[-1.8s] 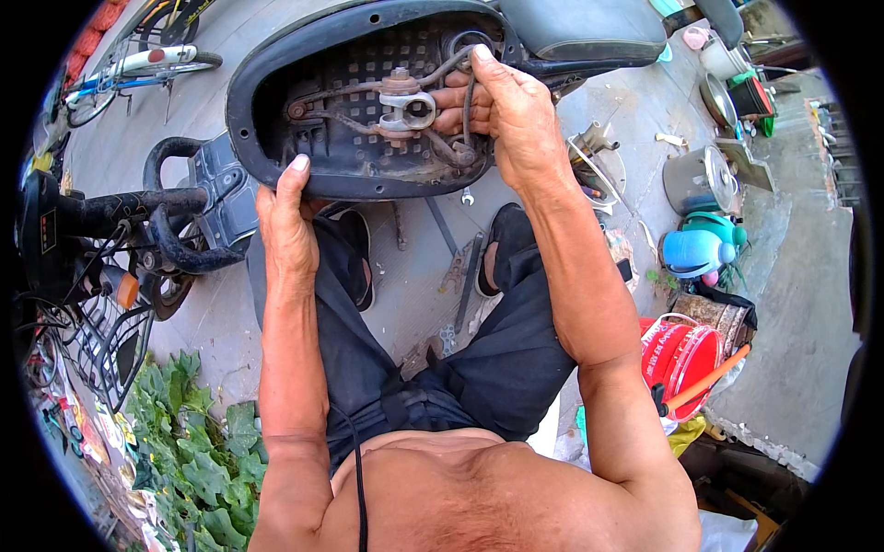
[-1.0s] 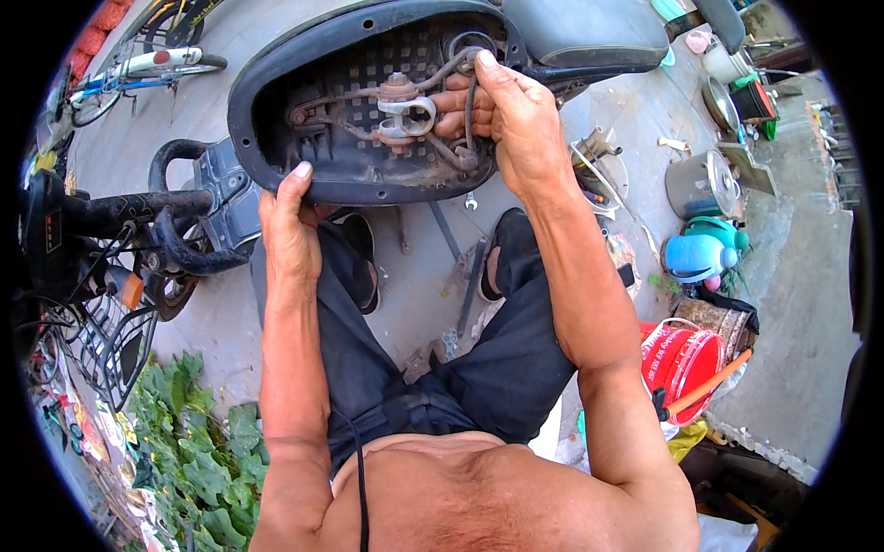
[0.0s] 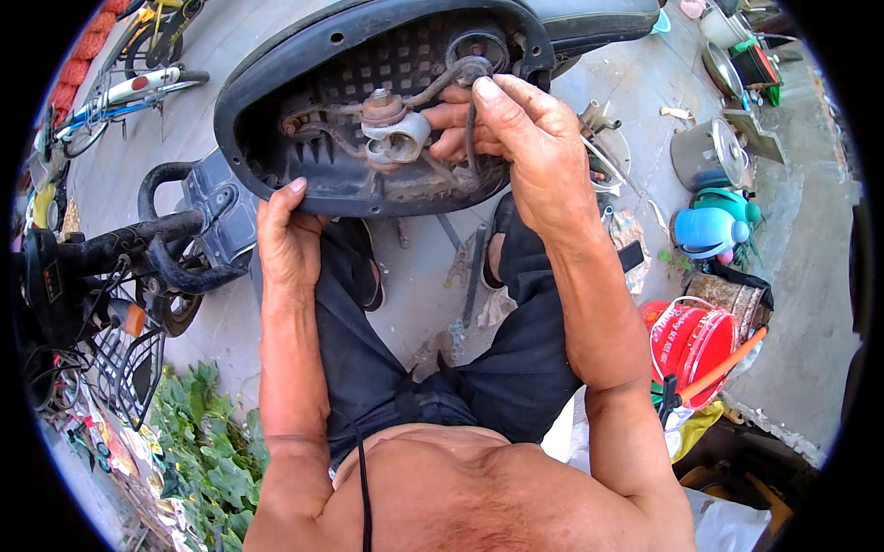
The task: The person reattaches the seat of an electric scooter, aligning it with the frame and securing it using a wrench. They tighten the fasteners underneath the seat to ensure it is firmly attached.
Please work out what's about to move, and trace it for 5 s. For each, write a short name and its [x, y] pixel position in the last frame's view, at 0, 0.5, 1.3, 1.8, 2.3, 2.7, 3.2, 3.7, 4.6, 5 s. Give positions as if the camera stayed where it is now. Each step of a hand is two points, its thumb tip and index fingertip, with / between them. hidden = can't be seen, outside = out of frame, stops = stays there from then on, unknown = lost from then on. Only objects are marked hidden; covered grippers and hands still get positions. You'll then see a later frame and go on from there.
black padded scooter seat: [380, 108] [368, 102] [347, 97] [369, 92] [360, 91] [354, 90] [342, 89] [369, 86] outside outside
left hand: [295, 185]/[307, 171] [297, 183]/[300, 164] [291, 191]/[294, 166] [304, 191]/[313, 162] [302, 183]/[305, 156] [296, 184]/[302, 157] [285, 196]/[283, 157] [264, 178]/[227, 126] unknown
right hand: [485, 86]/[449, 95] [467, 74]/[439, 82] [429, 69]/[422, 80] [437, 85]/[468, 112] [400, 142]/[453, 112] [388, 143]/[443, 116] [512, 37]/[533, 48] [638, 36]/[531, 40] outside outside

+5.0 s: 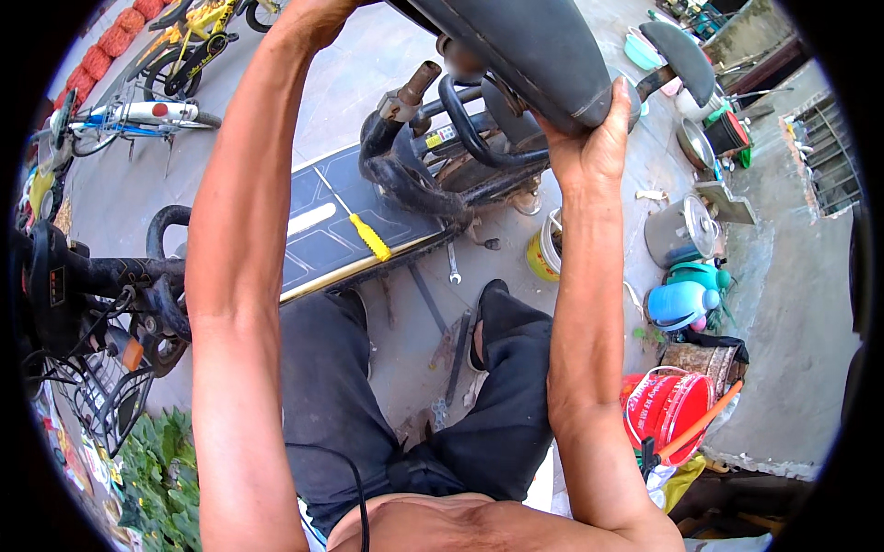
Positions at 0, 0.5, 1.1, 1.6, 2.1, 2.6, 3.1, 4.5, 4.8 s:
black padded scooter seat: [511, 41] [485, 39] [458, 51] [437, 64] [440, 61] [427, 58] [419, 56] [427, 63] [427, 59]
left hand: outside outside outside [302, 19]/[319, 10] outside outside [274, 6]/[293, 8] [278, 23]/[283, 20] [253, 27]/[277, 22]
right hand: [624, 86]/[584, 69] [611, 74]/[568, 63] [605, 52]/[571, 46] [592, 61]/[564, 62] [593, 61]/[608, 51] [580, 46]/[590, 42] [560, 67]/[586, 64] [564, 78]/[540, 76] [549, 80]/[585, 67]

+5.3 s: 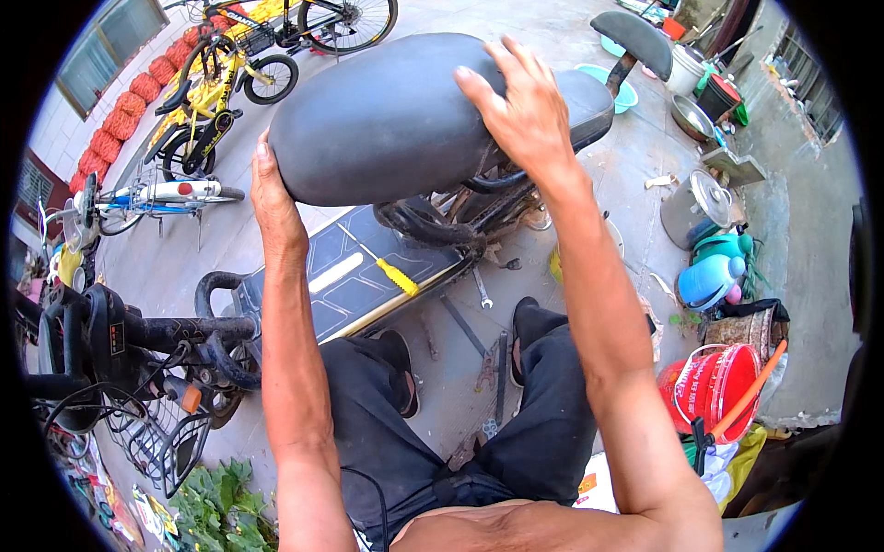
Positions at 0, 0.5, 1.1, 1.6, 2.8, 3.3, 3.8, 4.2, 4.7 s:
black padded scooter seat: [389, 120] [391, 122] [395, 121] [397, 132] [396, 145] [401, 143] [406, 120] stops
left hand: [258, 148]/[279, 126] [263, 147]/[280, 128] [265, 163]/[295, 143] [262, 167]/[284, 136] [403, 60]/[378, 44] [425, 66]/[390, 51] [423, 61]/[389, 38] [440, 59]/[401, 39] [437, 58]/[409, 39]
right hand: [462, 81]/[498, 47] [425, 59]/[441, 39] [482, 51]/[494, 51] [529, 74]/[508, 79] [524, 76]/[506, 75] [527, 83]/[518, 81] [522, 94]/[512, 89] [518, 112]/[513, 92] [506, 131]/[508, 100]

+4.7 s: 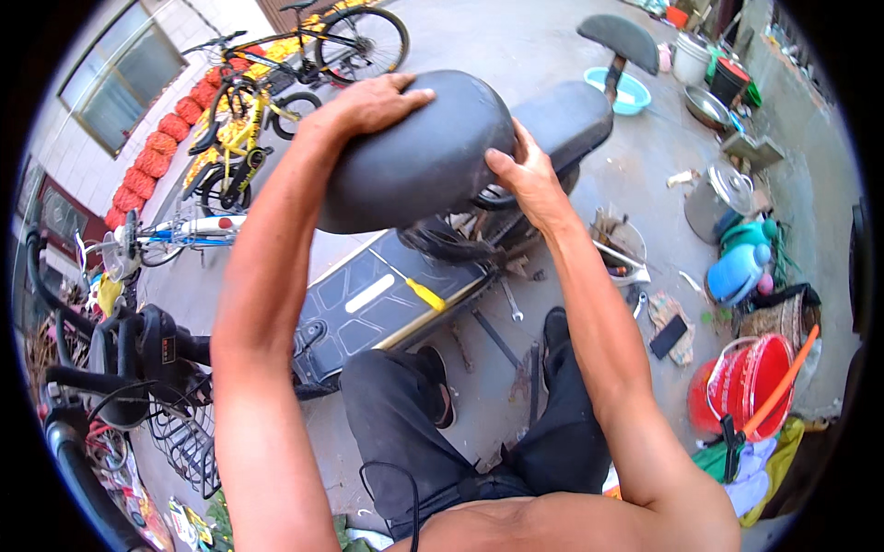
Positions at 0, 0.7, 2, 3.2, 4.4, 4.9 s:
black padded scooter seat: [412, 152] [392, 160] [364, 174] stops
left hand: [429, 96]/[406, 78] [291, 139]/[301, 143] [410, 212]/[391, 201] [405, 201]/[391, 193] stops
right hand: [490, 155]/[499, 123] [537, 142]/[525, 157] [567, 181]/[558, 190] [561, 398]/[558, 405] [590, 402]/[593, 405] [576, 411]/[580, 416]

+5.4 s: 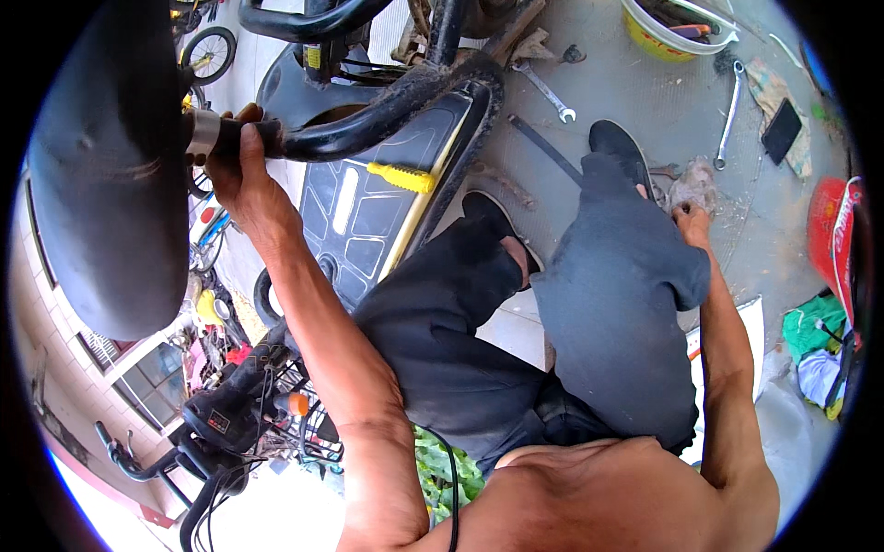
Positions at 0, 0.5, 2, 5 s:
left hand: [247, 128]/[235, 115] [228, 135]/[236, 121] [182, 149]/[147, 138] unknown
right hand: [676, 208]/[680, 207] [674, 189]/[679, 199] [673, 190]/[680, 197] [560, 133]/[565, 129]

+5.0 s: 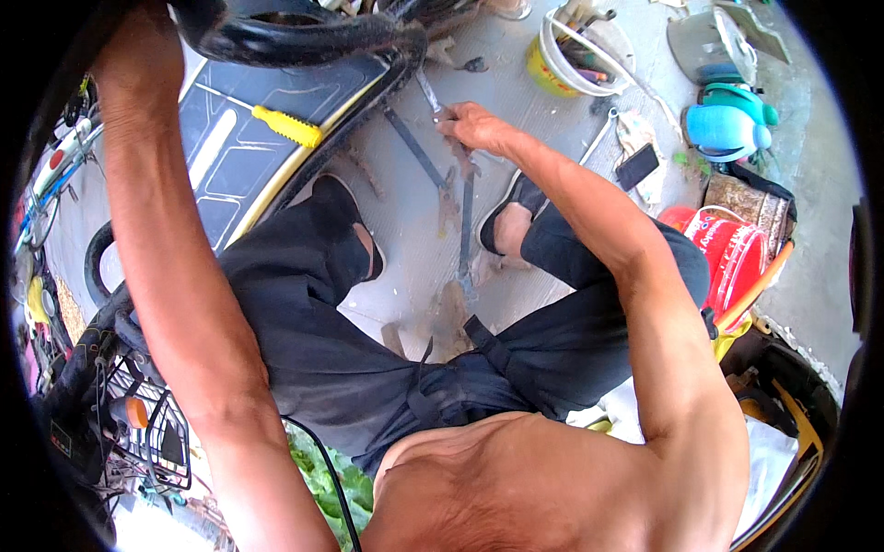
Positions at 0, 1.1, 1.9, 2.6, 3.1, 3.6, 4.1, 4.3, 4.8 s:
rusty open-end wrench: [461, 156] [395, 68] outside hidden hidden hidden hidden hidden hidden
right hand: [449, 127]/[453, 125] [394, 41]/[369, 72] outside outside outside outside outside outside outside

